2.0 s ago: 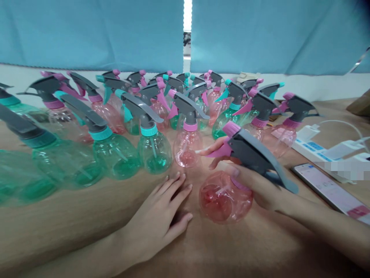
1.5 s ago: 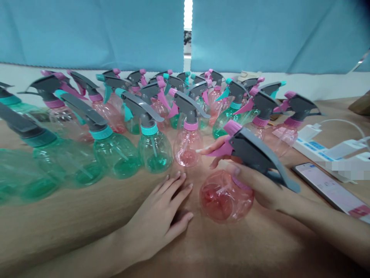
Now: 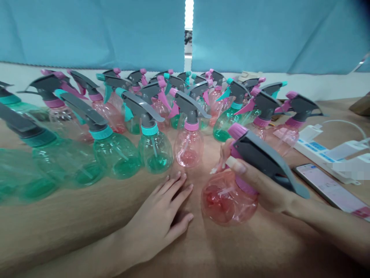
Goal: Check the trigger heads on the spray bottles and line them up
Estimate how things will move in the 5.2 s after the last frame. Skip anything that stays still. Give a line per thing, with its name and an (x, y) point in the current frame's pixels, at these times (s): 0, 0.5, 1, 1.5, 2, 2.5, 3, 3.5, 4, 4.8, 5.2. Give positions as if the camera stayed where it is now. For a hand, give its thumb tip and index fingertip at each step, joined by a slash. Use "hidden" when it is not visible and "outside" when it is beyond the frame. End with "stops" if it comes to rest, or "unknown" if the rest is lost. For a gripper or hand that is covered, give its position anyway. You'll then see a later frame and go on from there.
pink spray bottle with grey trigger head: (237, 182) (238, 183) (239, 184) (239, 183) (239, 183) (238, 186) (238, 188) (253, 201) (254, 202) (228, 146) (221, 137)

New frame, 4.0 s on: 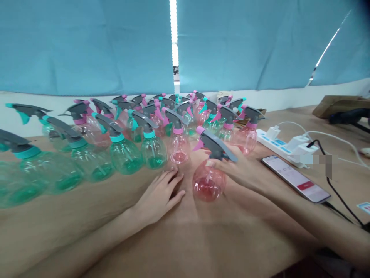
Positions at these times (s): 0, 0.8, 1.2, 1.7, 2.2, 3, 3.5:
pink spray bottle with grey trigger head: (212, 170) (205, 144) (201, 139) stops
pink spray bottle with grey trigger head: (227, 131) (227, 131) (227, 131) (227, 131) (224, 132) (224, 133) (229, 160)
left hand: (184, 191)/(183, 176) (197, 189)/(198, 176) (204, 183)/(205, 171) (207, 179)/(208, 167) (206, 176)/(208, 163) (206, 178)/(208, 165) (217, 190)/(209, 159)
right hand: (202, 161)/(205, 158) (201, 142)/(205, 135) (198, 136)/(204, 127) (226, 134)/(228, 133) (219, 132)/(227, 128) (218, 134)/(226, 128) (224, 163)/(231, 153)

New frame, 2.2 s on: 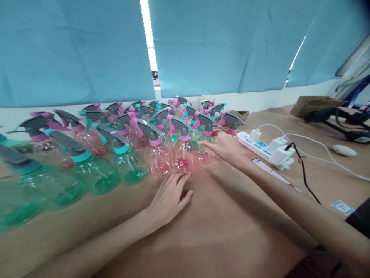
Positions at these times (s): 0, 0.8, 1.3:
pink spray bottle with grey trigger head: (206, 141) (207, 142) (209, 175)
left hand: (189, 191)/(191, 176) (189, 192)/(191, 178) (199, 207)/(190, 173)
right hand: (200, 142)/(209, 136) (200, 143)/(209, 137) (203, 179)/(212, 165)

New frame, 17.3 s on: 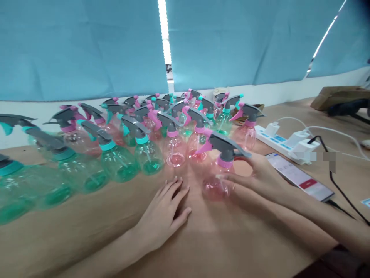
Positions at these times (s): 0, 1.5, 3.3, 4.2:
pink spray bottle with grey trigger head: (221, 171) (222, 135) stops
pink spray bottle with grey trigger head: (248, 130) (248, 130) (155, 220) (133, 206)
left hand: (189, 209)/(189, 189) (224, 193)/(222, 176) (173, 249)/(166, 197) (152, 239)/(152, 195)
right hand: (222, 175)/(220, 158) (255, 131)/(261, 127) (137, 227)/(142, 199) (131, 186)/(143, 189)

